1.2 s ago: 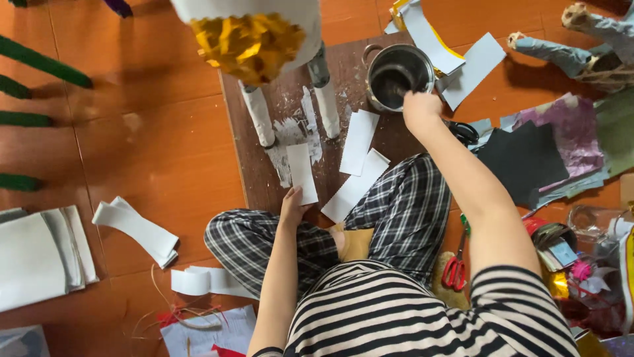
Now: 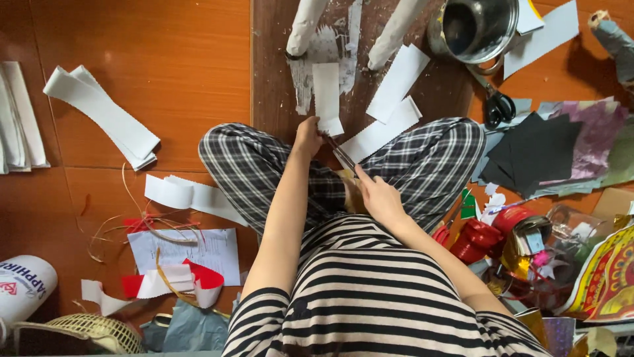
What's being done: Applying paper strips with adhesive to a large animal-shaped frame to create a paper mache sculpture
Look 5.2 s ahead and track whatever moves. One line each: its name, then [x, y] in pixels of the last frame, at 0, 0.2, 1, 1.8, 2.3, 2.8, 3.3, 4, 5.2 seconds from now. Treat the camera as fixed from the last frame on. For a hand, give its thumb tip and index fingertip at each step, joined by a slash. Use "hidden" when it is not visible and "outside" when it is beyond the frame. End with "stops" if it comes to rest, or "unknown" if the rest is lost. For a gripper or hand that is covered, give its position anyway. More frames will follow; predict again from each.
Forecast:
white paper strip: [327, 98] [321, 102] [328, 107] [327, 109] [326, 107] [339, 89] [357, 78] [383, 55] outside
thin glue brush: [342, 156] [366, 154] [339, 100] [350, 105] [361, 117] [389, 145] [477, 48] [530, 74] [530, 74]
left hand: [314, 115]/[314, 119] [315, 115]/[316, 118] [320, 119]/[321, 121] [320, 122]/[321, 124] [320, 120]/[321, 121] [330, 89]/[328, 91] [353, 72]/[364, 67] [366, 73]/[371, 64] unknown
right hand: [362, 183]/[354, 165] [374, 181]/[369, 162] [352, 124]/[353, 117] [361, 129]/[363, 124] [367, 138]/[373, 132] [389, 154]/[395, 149] [483, 82]/[482, 82] [426, 68]/[423, 68] unknown

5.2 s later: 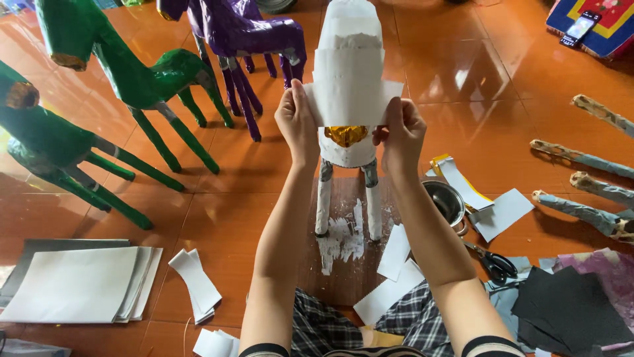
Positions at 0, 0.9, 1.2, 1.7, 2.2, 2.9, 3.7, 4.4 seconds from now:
white paper strip: [352, 103] [338, 108] [337, 110] [337, 108] [337, 107] [341, 110] [316, 131] hidden
white paper mache horse with gold muzzle: [349, 124] [349, 124] [349, 124] [349, 124] [349, 124] [349, 124] [329, 137] [323, 148]
left hand: [292, 83]/[308, 104] [299, 82]/[314, 86] [301, 88]/[315, 80] [308, 91]/[316, 73] [309, 96]/[309, 87] [306, 113]/[335, 101] [385, 203]/[360, 185] [316, 236]/[314, 220]
right hand: [399, 98]/[387, 117] [373, 101]/[356, 108] [372, 104]/[348, 99] [369, 105]/[348, 95] [364, 111]/[352, 103] [381, 120]/[374, 92] [447, 268]/[428, 256] [395, 238]/[413, 208]

